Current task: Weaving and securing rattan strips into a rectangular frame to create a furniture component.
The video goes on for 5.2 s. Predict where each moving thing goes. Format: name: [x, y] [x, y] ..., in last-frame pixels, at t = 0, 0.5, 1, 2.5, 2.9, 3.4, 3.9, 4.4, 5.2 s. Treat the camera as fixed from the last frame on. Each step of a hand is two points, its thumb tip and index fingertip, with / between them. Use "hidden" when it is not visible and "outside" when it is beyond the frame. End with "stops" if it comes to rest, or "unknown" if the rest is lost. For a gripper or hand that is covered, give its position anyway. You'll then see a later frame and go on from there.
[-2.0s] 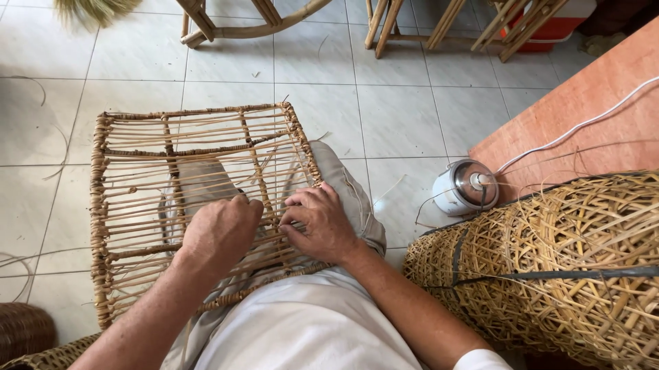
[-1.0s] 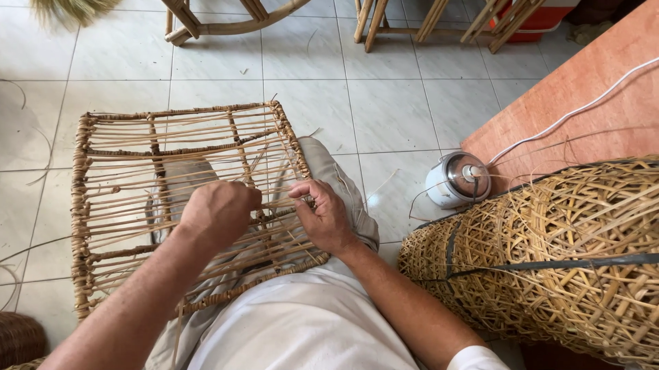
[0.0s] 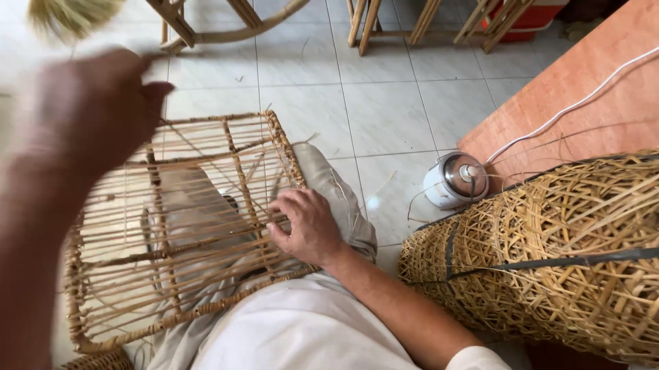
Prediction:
rectangular rattan frame: [187, 221] [187, 220] [184, 213] [175, 215] [183, 206] [198, 192] [198, 197] [184, 197] [188, 210]
long thin rattan strip: [201, 156] [179, 123] [152, 81] [231, 229] [238, 225] [243, 221] [249, 217] [244, 216] hidden
right hand: [272, 223]/[272, 206] [270, 227]/[271, 207] [271, 225]/[271, 206] [274, 222]/[288, 185] [278, 218]/[286, 183] [284, 209]/[285, 177] [292, 208]/[287, 180] [280, 209]/[281, 176] [274, 216]/[283, 183]

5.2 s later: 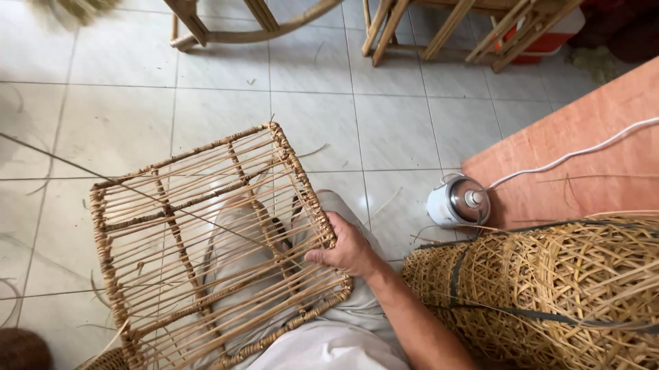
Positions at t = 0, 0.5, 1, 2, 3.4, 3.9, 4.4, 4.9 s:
rectangular rattan frame: [218, 252] [224, 247] [215, 253] [202, 263] [202, 266] [204, 265] [207, 261] [209, 259]
long thin rattan strip: hidden hidden [122, 177] [275, 235] [265, 249] [267, 245] [270, 243] [273, 240]
right hand: [303, 260]/[310, 223] [309, 248]/[315, 215] [299, 260]/[305, 220] [293, 235]/[294, 223] [282, 256]/[286, 242] stops

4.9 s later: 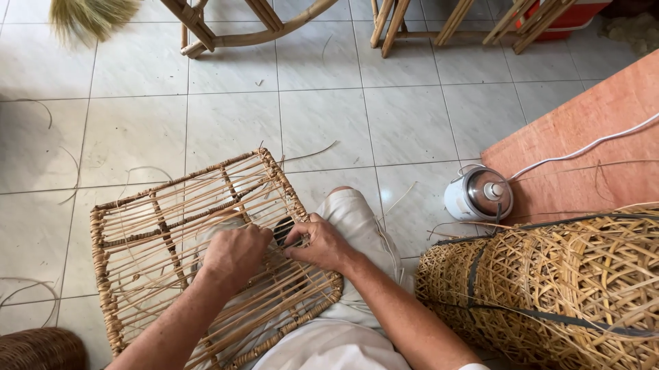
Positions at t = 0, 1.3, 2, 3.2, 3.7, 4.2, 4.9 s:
long thin rattan strip: [276, 243] [272, 241] [278, 232] hidden hidden [156, 94] [271, 236]
left hand: [248, 247]/[254, 246] [252, 241]/[260, 242] [257, 237]/[257, 234] unknown
right hand: [288, 256]/[288, 245] [286, 255]/[287, 243] [286, 254]/[287, 243] [278, 255]/[284, 242] [283, 259]/[290, 247] [291, 258]/[299, 230] [287, 235]/[297, 204]

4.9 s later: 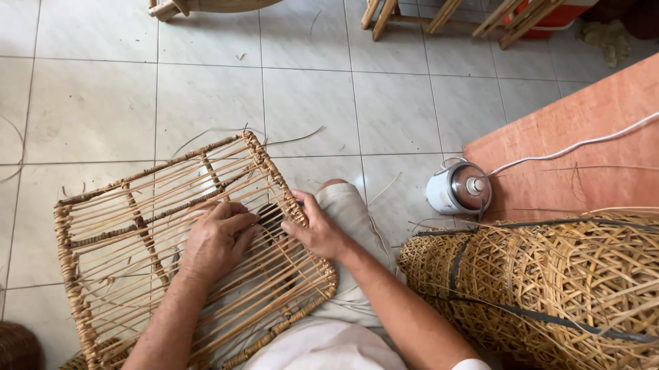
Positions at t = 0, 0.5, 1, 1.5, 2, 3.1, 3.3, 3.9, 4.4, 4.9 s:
rectangular rattan frame: [191, 259] [192, 260] [197, 257] [201, 251] [199, 246] [173, 296] [153, 316] [140, 298] stops
long thin rattan strip: [261, 223] [261, 226] [262, 226] [261, 211] [260, 216] [274, 204] [256, 201] stops
left hand: [258, 230]/[257, 222] [256, 223]/[249, 223] [241, 237]/[245, 244] [247, 226]/[247, 228] [251, 233]/[249, 234] [217, 136]/[206, 152] [228, 87]/[207, 106] [187, 75]/[180, 87] [162, 65]/[157, 72] [164, 63]/[163, 75]
right hand: [281, 224]/[292, 192] [259, 232]/[283, 179] [266, 233]/[289, 183] [296, 207]/[296, 182] [290, 221]/[301, 182] [305, 293]/[323, 224] [305, 301]/[323, 231] [295, 278]/[319, 221] [314, 310]/[327, 246] [324, 307]/[326, 244]

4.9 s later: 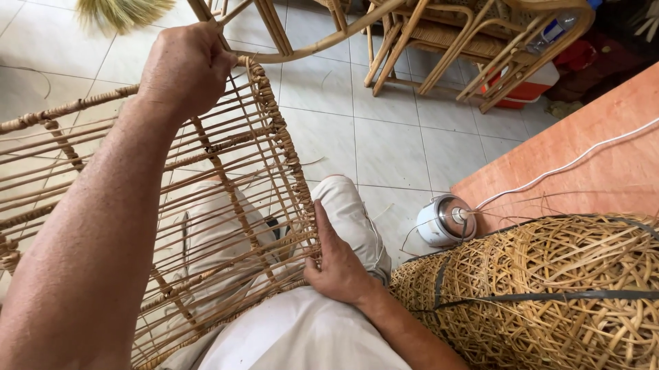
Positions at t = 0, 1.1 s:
right hand: [312, 264]/[319, 200] [311, 266]/[299, 245]

